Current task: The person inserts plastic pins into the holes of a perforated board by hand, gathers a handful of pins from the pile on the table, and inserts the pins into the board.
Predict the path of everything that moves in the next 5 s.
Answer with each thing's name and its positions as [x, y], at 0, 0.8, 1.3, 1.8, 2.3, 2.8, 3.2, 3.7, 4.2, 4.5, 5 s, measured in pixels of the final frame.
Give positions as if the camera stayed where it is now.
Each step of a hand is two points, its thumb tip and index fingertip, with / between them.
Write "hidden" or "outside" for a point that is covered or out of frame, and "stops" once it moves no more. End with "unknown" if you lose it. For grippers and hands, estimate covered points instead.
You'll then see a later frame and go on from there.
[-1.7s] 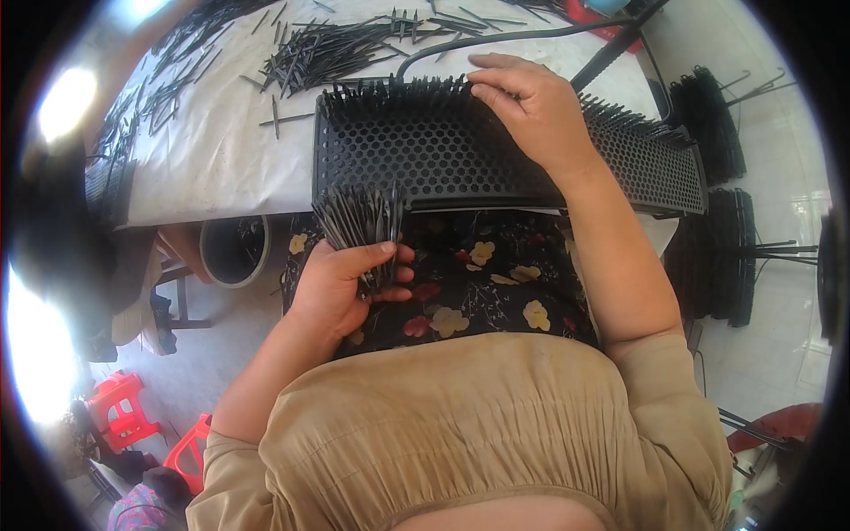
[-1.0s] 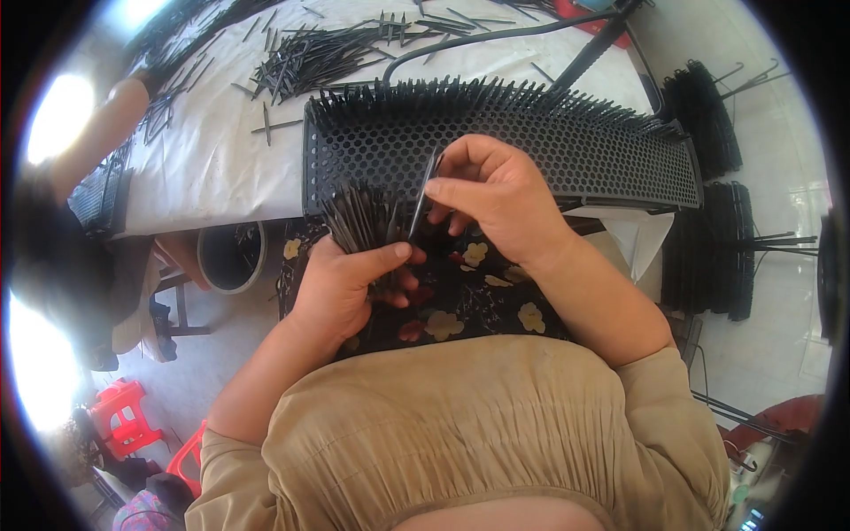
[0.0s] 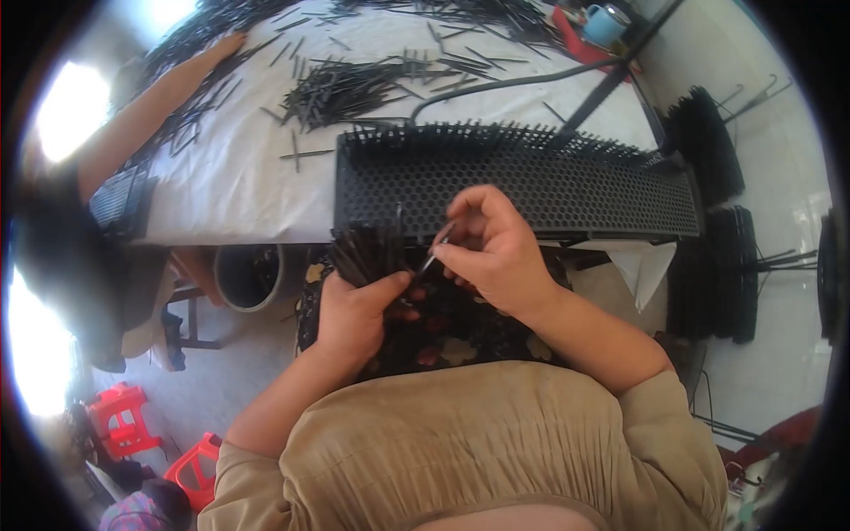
bundle of black plastic pins: [372, 260] [374, 258] [339, 262] [324, 259] [318, 255] [310, 255] [315, 255] [323, 256] [322, 255] [330, 250] [343, 255]
black plastic pin: [436, 252] [504, 137] [387, 137] [365, 142] [345, 148] hidden hidden hidden hidden hidden hidden
black plastic pin: hidden hidden hidden hidden hidden [353, 238] [352, 234] [357, 125] hidden hidden hidden
black plastic pin: hidden hidden hidden hidden hidden hidden hidden [357, 233] [347, 223] [372, 216] [382, 141]
black plastic pin: hidden hidden hidden hidden hidden hidden hidden hidden hidden [356, 232] [359, 202]
left hand: [405, 271]/[409, 261] [400, 273]/[404, 269] [367, 274]/[372, 265] [353, 271]/[356, 263] [347, 269]/[349, 258] [346, 267]/[344, 257] [351, 264]/[353, 251] [357, 265]/[359, 262] [353, 262]/[358, 254] [366, 263]/[370, 254] [365, 266]/[379, 256]
right hand: [438, 248]/[448, 221] [511, 142]/[518, 129] [380, 159]/[388, 135] [338, 153]/[340, 141] [354, 142]/[359, 124] [341, 205]/[341, 184] [351, 225]/[348, 203] [359, 134]/[360, 113] [351, 221]/[344, 192] [379, 195]/[379, 174] [398, 127]/[397, 110]

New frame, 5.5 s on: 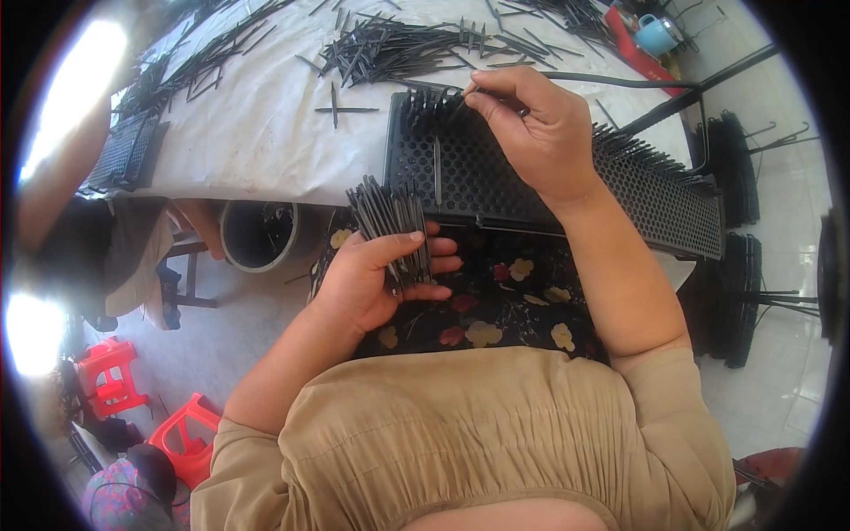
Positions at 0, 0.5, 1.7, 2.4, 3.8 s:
bundle of black plastic pins: [392, 223] [393, 226] [405, 234] stops
black plastic pin: [461, 104] [438, 106] hidden hidden hidden
black plastic pin: hidden hidden [448, 222] [484, 115] hidden
left hand: [415, 235]/[432, 227] [421, 235]/[430, 228] [442, 255]/[444, 235] [423, 251]/[440, 235] [431, 247]/[445, 236]
right hand: [474, 100]/[476, 79] [454, 111]/[451, 95] [453, 218]/[450, 187] [503, 109]/[510, 95] [538, 115]/[541, 97]

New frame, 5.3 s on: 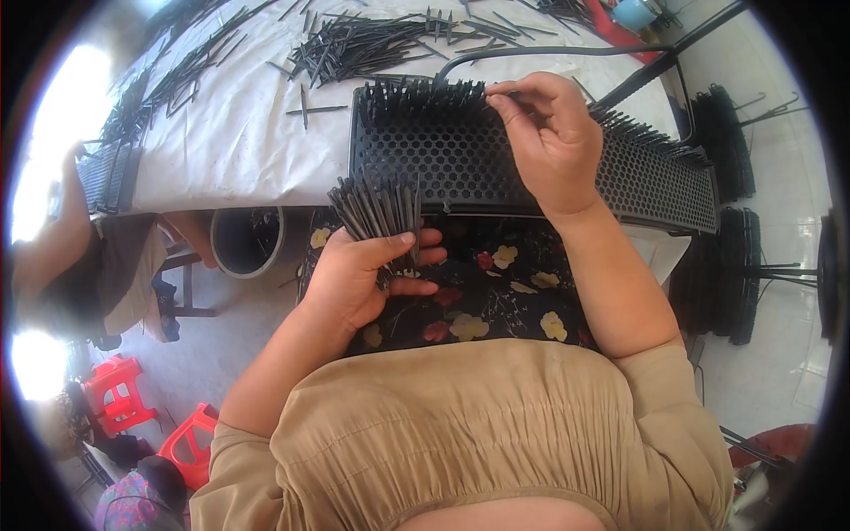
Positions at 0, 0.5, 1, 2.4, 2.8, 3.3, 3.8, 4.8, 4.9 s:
bundle of black plastic pins: [380, 218] [385, 216] [391, 216] [400, 210] [396, 211] [399, 213] [402, 217] [387, 219] [372, 218]
black plastic pin: [417, 210] [438, 199] [509, 115] hidden hidden hidden hidden hidden hidden
black plastic pin: hidden hidden hidden hidden [542, 111] [522, 102] hidden hidden hidden
left hand: [410, 232]/[420, 222] [423, 235]/[429, 219] [413, 230]/[429, 219] [427, 231]/[434, 225] [424, 230]/[432, 227] [418, 227]/[436, 226] [436, 238]/[443, 231] [421, 232]/[429, 221] [406, 229]/[413, 218]
right hand: [495, 99]/[512, 87] [433, 206]/[427, 169] [518, 117]/[522, 101] [473, 160]/[476, 124] [569, 105]/[575, 89] [536, 110]/[534, 93] [467, 193]/[470, 158] [436, 205]/[433, 173] [426, 176]/[426, 157]

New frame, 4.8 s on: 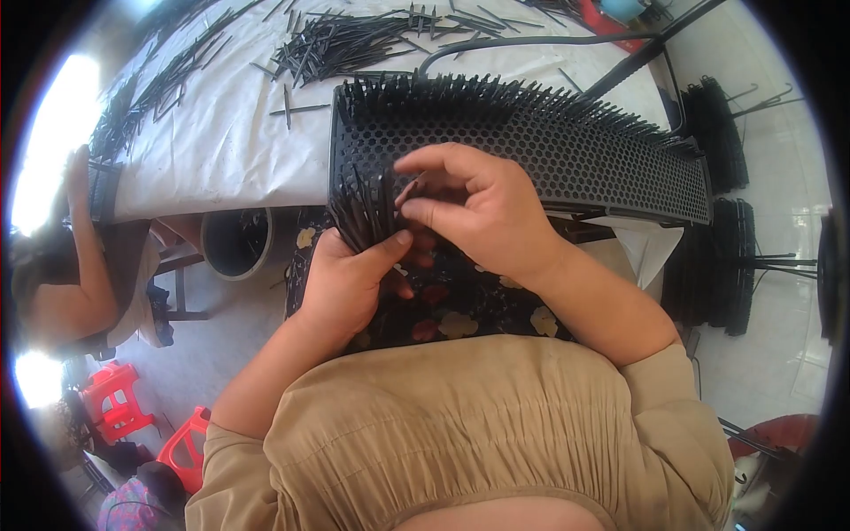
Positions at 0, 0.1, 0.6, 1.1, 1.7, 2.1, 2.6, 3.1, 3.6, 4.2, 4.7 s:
bundle of black plastic pins: [368, 216] [353, 216] [329, 220] [333, 221] [337, 220] [336, 220] [322, 220] [333, 219] stops
black plastic pin: [404, 195] [389, 197] [339, 109] [329, 119] [335, 114] [332, 119] hidden hidden hidden hidden hidden
black plastic pin: hidden hidden hidden hidden [368, 200] [368, 201] [357, 196] [398, 129] [391, 111] [358, 106] hidden
left hand: [402, 229]/[410, 218] [387, 227]/[395, 215] [354, 234]/[366, 225] [356, 236]/[367, 227] [359, 234]/[367, 228] [358, 232]/[366, 233] [351, 231]/[360, 227] [364, 230]/[372, 222] [368, 228]/[376, 227] [365, 229]/[372, 226] [359, 225]/[370, 226]
right hand: [414, 201]/[411, 168] [404, 172]/[404, 153] [363, 95]/[362, 81] [344, 102]/[340, 91] [348, 101]/[349, 86] [345, 122]/[338, 111] [346, 150]/[343, 120] [415, 111]/[416, 92] [408, 109]/[404, 90] [375, 107]/[362, 90] [375, 102]/[377, 79]

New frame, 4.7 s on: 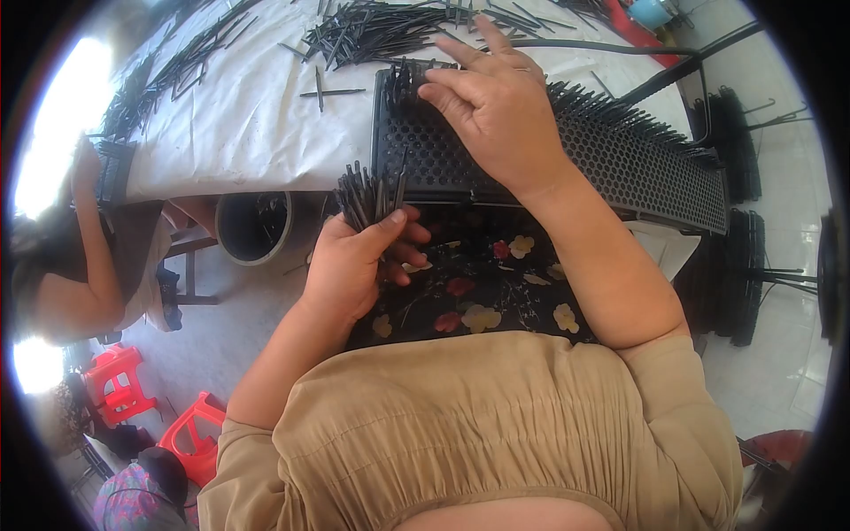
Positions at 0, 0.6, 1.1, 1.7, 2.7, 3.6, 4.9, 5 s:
bundle of black plastic pins: [371, 200] [383, 206] [400, 214] [409, 214] [410, 210] [407, 207] [404, 204] [401, 202]
black plastic pin: [401, 179] [504, 90] [470, 93] hidden hidden hidden hidden hidden
black plastic pin: hidden hidden hidden [434, 207] [449, 201] [442, 198] [472, 176] [521, 117]
left hand: [401, 214]/[410, 215] [415, 218]/[426, 214] [423, 227]/[435, 223] [434, 239]/[439, 235] [434, 222]/[444, 221] [431, 219]/[442, 218] [435, 213]/[447, 203] [426, 212]/[438, 204]
right hand: [430, 89]/[433, 66] [511, 77]/[522, 51] [478, 94]/[485, 76] [485, 107]/[479, 94] [480, 114]/[466, 76] [472, 97]/[472, 88] [490, 149]/[488, 123] [540, 106]/[543, 85]

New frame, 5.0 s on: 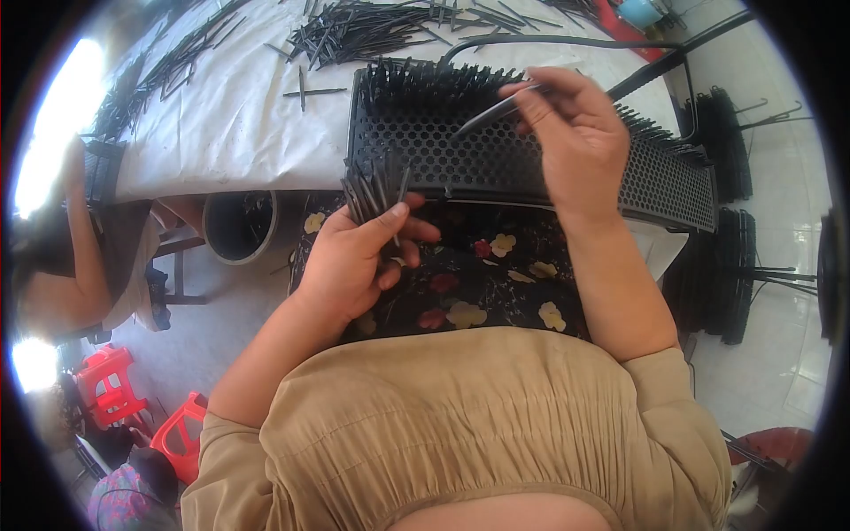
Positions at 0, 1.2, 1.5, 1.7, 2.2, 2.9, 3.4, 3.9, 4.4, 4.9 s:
bundle of black plastic pins: [376, 199] [379, 204] [375, 201] [392, 203] [385, 209] [414, 203] [402, 210] [402, 211] [400, 210] [402, 203]
black plastic pin: [494, 112] [480, 83] hidden hidden hidden hidden hidden hidden hidden hidden
black plastic pin: hidden [412, 189] [411, 180] [442, 179] hidden hidden hidden hidden hidden hidden
black plastic pin: hidden hidden hidden hidden hidden [475, 188] [544, 103] [528, 101] [521, 103] hidden
left hand: [400, 209]/[414, 201] [405, 217]/[419, 210] [401, 208]/[413, 208] [421, 212]/[437, 211] [414, 208]/[433, 212] [442, 215]/[452, 210] [411, 207]/[431, 205] [414, 216]/[431, 210] [414, 214]/[429, 210] [415, 214]/[425, 216]
right hand: [513, 100]/[516, 80] [492, 91]/[488, 72] [485, 112]/[489, 94] [450, 177]/[449, 131] [521, 165]/[524, 143] [490, 176]/[486, 143] [566, 101]/[574, 83] [549, 98]/[553, 82] [540, 99]/[539, 85] [518, 97]/[516, 86]

